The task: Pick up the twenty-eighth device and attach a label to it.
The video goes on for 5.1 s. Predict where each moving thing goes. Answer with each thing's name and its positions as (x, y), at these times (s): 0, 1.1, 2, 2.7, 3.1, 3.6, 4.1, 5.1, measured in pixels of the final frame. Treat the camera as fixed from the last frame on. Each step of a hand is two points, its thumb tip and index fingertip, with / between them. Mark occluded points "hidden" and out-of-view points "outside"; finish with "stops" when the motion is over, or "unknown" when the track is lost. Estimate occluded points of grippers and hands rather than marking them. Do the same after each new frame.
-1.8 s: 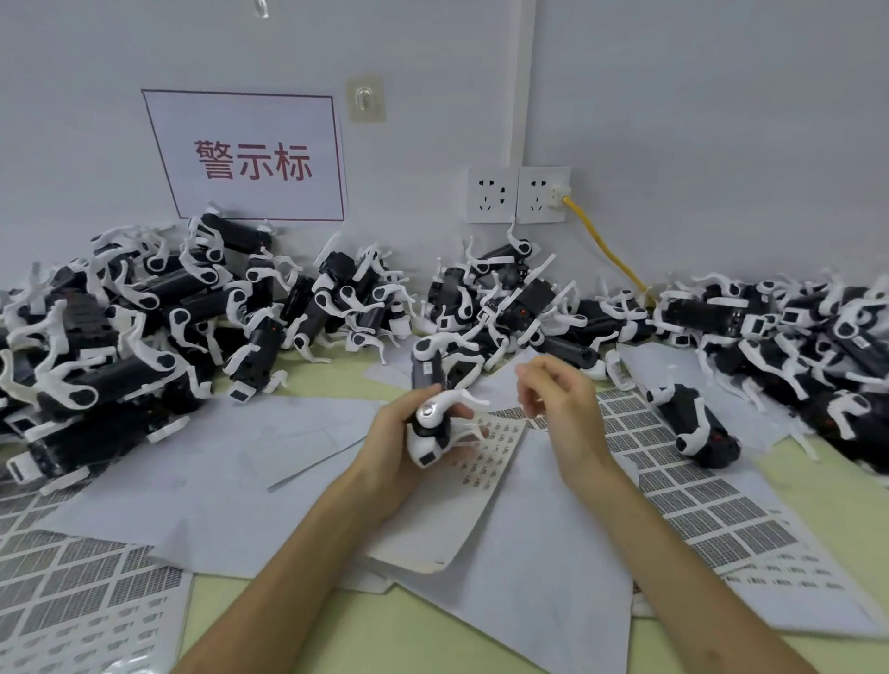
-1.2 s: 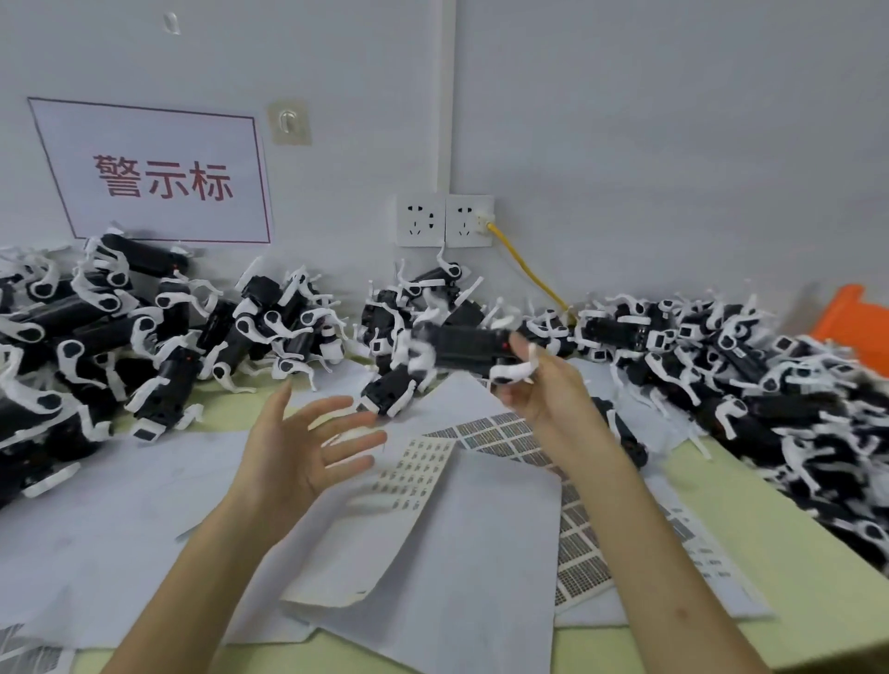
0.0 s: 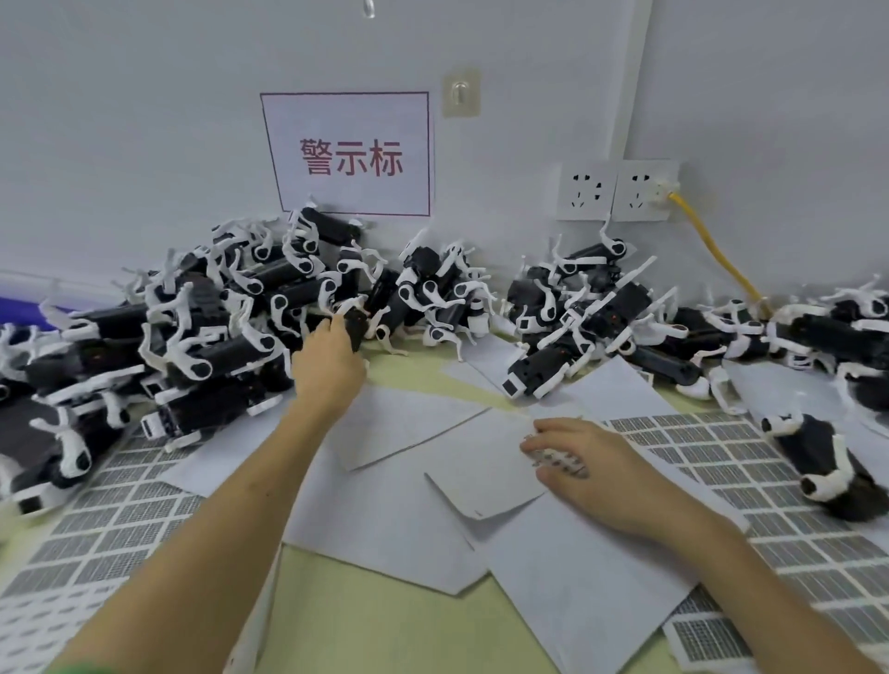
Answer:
black and white robot dog toy: (344, 331) (575, 347) (631, 384) (636, 379) stops
small white label sheet: (500, 466) (519, 457) (539, 491) (512, 485) (517, 489) (519, 488) (540, 503) (540, 503)
large white backing sheet: (597, 556) (597, 556) (620, 620) (601, 600) stops
left hand: (353, 356)/(343, 330) (503, 361)/(536, 371) (538, 460)/(551, 461) (526, 437)/(552, 421) (523, 440)/(552, 423) (525, 438)/(556, 425) (544, 432)/(556, 404) (544, 400)/(549, 403)
right hand: (534, 462)/(517, 442) (577, 391)/(598, 329) (642, 402)/(639, 364) (558, 421)/(555, 397) (557, 421)/(555, 406) (554, 428)/(555, 418) (583, 435)/(568, 426) (567, 395)/(564, 391)

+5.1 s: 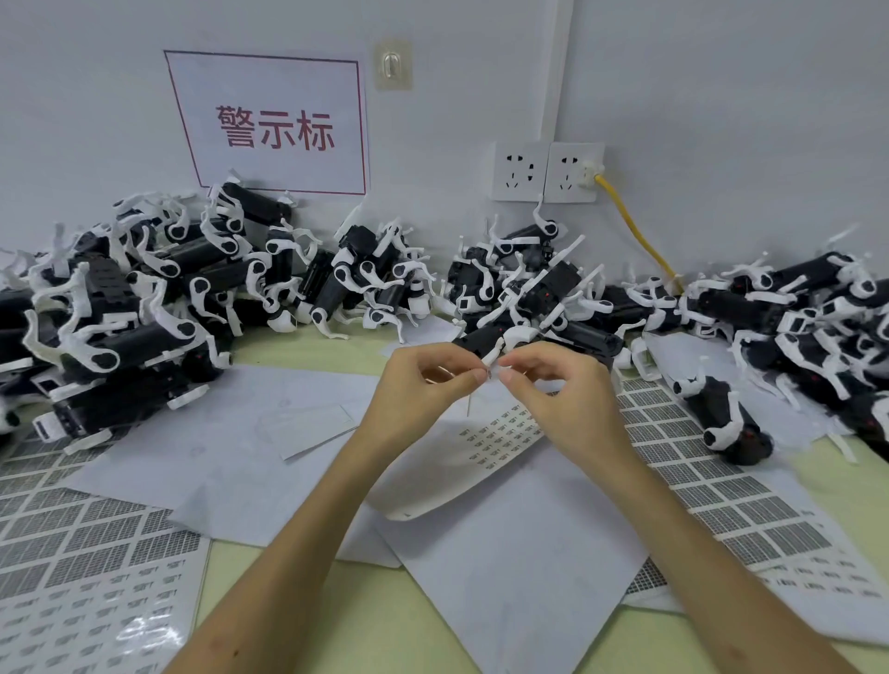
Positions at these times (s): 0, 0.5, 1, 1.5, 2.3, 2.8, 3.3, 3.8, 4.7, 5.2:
black and white robot dog toy: (561, 347) (561, 347) (559, 360) (491, 356) (479, 369) (487, 371) (488, 374) (489, 376) (504, 386) (498, 383)
left hand: (481, 375)/(486, 377) (477, 374)/(486, 364) (448, 368)/(466, 368) (489, 387)/(485, 324) (511, 379)/(499, 358) (510, 392)/(495, 368) (512, 393)/(492, 381) (512, 393)/(495, 376) (524, 402)/(527, 362) (518, 392)/(521, 367)
right hand: (503, 369)/(499, 366) (505, 367)/(506, 371) (561, 375)/(604, 322) (485, 388)/(511, 305) (504, 362)/(504, 360) (508, 361)/(505, 365) (506, 364)/(503, 369) (505, 365)/(509, 374) (515, 364)/(538, 391) (508, 365)/(525, 388)

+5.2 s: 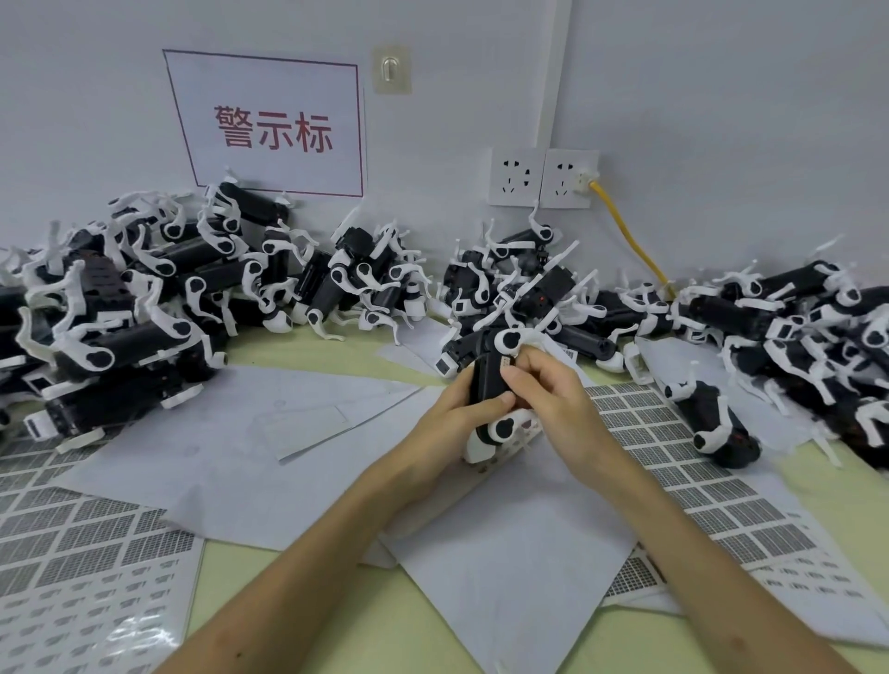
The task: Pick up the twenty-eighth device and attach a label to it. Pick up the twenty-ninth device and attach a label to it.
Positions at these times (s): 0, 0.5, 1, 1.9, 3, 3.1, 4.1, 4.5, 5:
black and white robot dog toy: (493, 385) (479, 383) (585, 315) hidden hidden hidden hidden hidden hidden
small white label sheet: (456, 481) (456, 481) (456, 481) (458, 439) (456, 449) stops
left hand: (512, 394)/(516, 370) (460, 342)/(506, 401) (449, 382)/(445, 413) (454, 377)/(467, 351) (445, 388)/(468, 379) (459, 378)/(474, 371) (488, 379)/(500, 364) (412, 331)/(390, 307) (352, 240)/(351, 218)
right hand: (503, 368)/(520, 391) (529, 366)/(510, 333) (630, 308)/(612, 307) (474, 398)/(474, 375) (507, 400)/(493, 385) (516, 401)/(500, 387) (506, 369)/(507, 372) (490, 390)/(488, 380) (489, 398)/(484, 379)

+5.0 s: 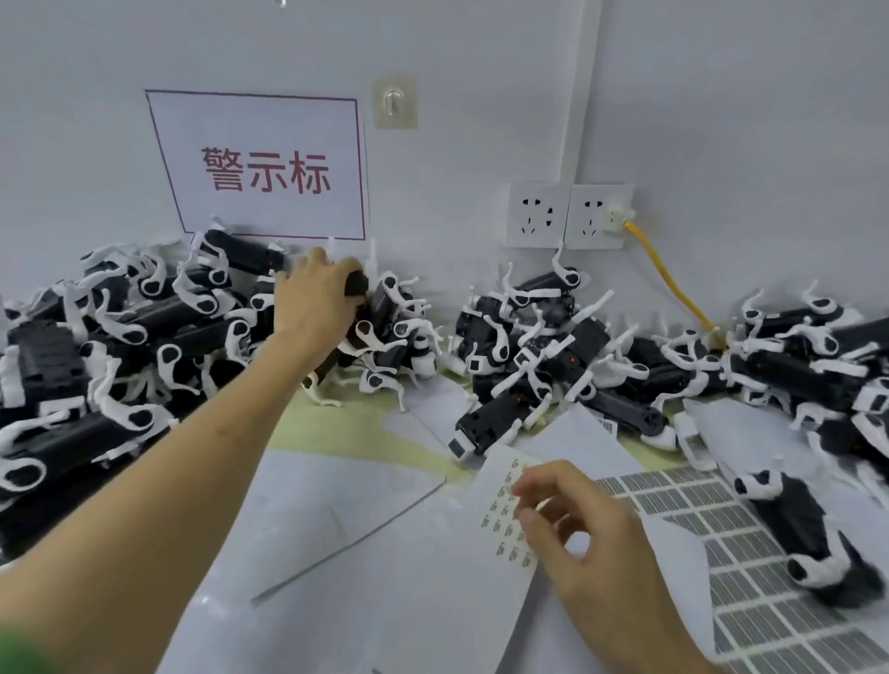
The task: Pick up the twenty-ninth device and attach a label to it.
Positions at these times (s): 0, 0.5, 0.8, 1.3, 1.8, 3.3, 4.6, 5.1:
black and white robot dog toy: (347, 288) (396, 392) (451, 520) (479, 575) (484, 577) (485, 577) (456, 559) (464, 597)
left hand: (351, 293)/(350, 267) (360, 304)/(393, 319) (414, 402)/(464, 450) (434, 427)/(484, 484) (414, 431)/(479, 485) (429, 440)/(485, 497) (479, 449)/(530, 499) unknown
right hand: (518, 512)/(512, 499) (555, 477)/(549, 475) (538, 477)/(534, 485) (500, 512)/(490, 510) (492, 516)/(487, 525) (485, 512)/(504, 554) (572, 535)/(528, 458) (529, 539)/(502, 482)

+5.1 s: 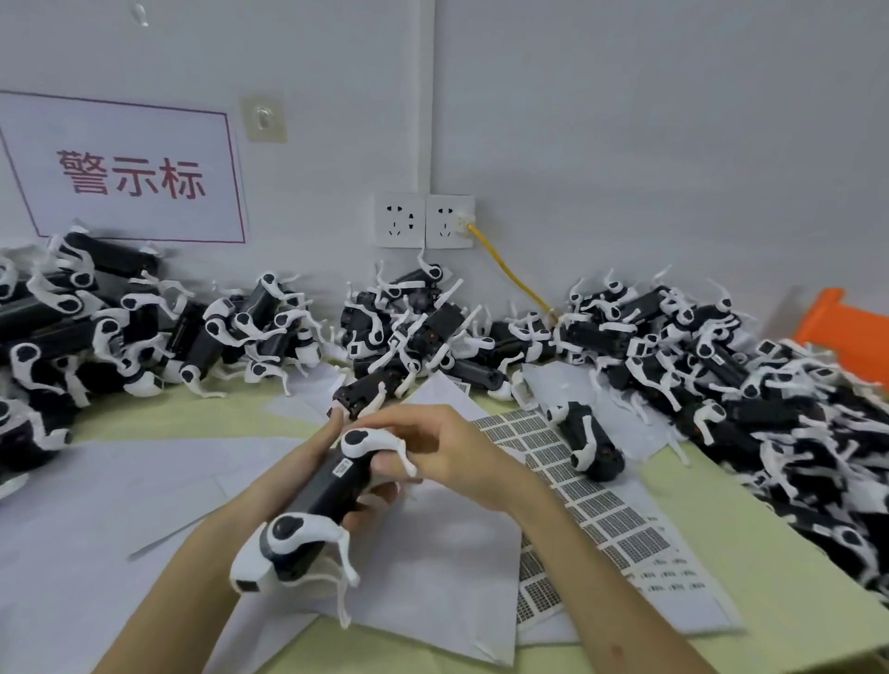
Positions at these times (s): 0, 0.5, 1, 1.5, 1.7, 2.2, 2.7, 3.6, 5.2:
black and white robot dog toy: (320, 503) (379, 406) (585, 350) stops
small white label sheet: (320, 571) (320, 571) (320, 571) (327, 499) (330, 491) (340, 497) (349, 492) (345, 485) (356, 499)
right hand: (374, 456)/(354, 419) (422, 387)/(415, 374) (433, 409)/(413, 396) (374, 454)/(367, 436) (369, 443)/(368, 420) (371, 454)/(373, 441) (372, 455)/(370, 433) (386, 449)/(361, 439) (385, 425)/(384, 432)

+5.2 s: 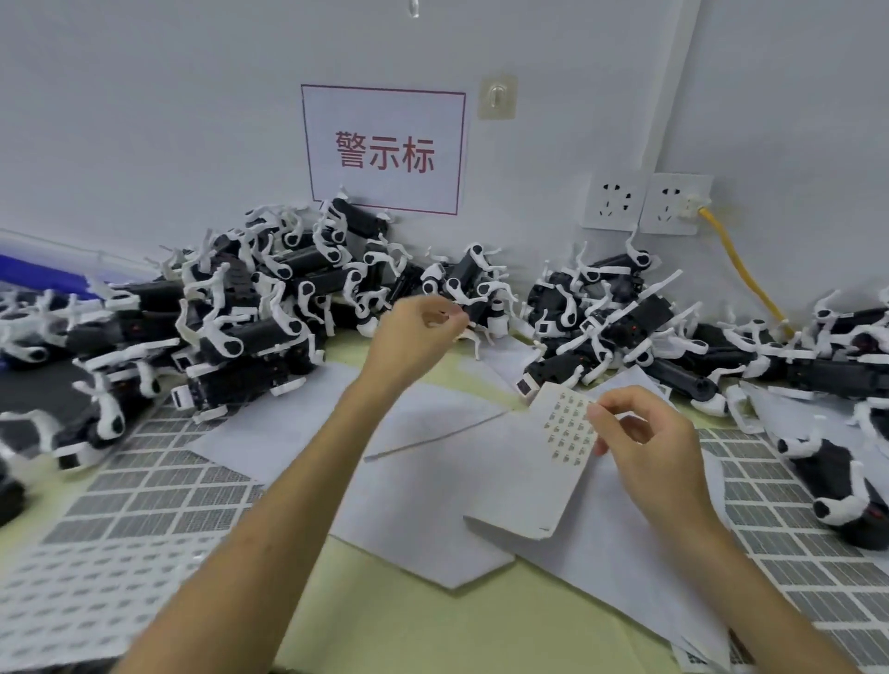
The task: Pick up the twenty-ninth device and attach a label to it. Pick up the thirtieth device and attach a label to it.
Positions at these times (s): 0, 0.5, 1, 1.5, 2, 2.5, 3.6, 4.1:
black and white robot dog toy: (257, 335) (257, 335) (307, 483) (424, 517) (442, 523) (509, 337) (547, 408) (557, 420)
black and white robot dog toy: (239, 384) (239, 384) (273, 416) (221, 472) stops
heap of black and white robot dog toys: (292, 271) (292, 271) (316, 295) (326, 321) (333, 306) stops
right hand: (589, 409)/(591, 415) (571, 432)/(576, 424) (559, 432)/(565, 433) (569, 431)/(574, 435) (567, 428)/(573, 433) (589, 388)/(574, 377) (650, 380)/(642, 367) (587, 395)/(583, 402)

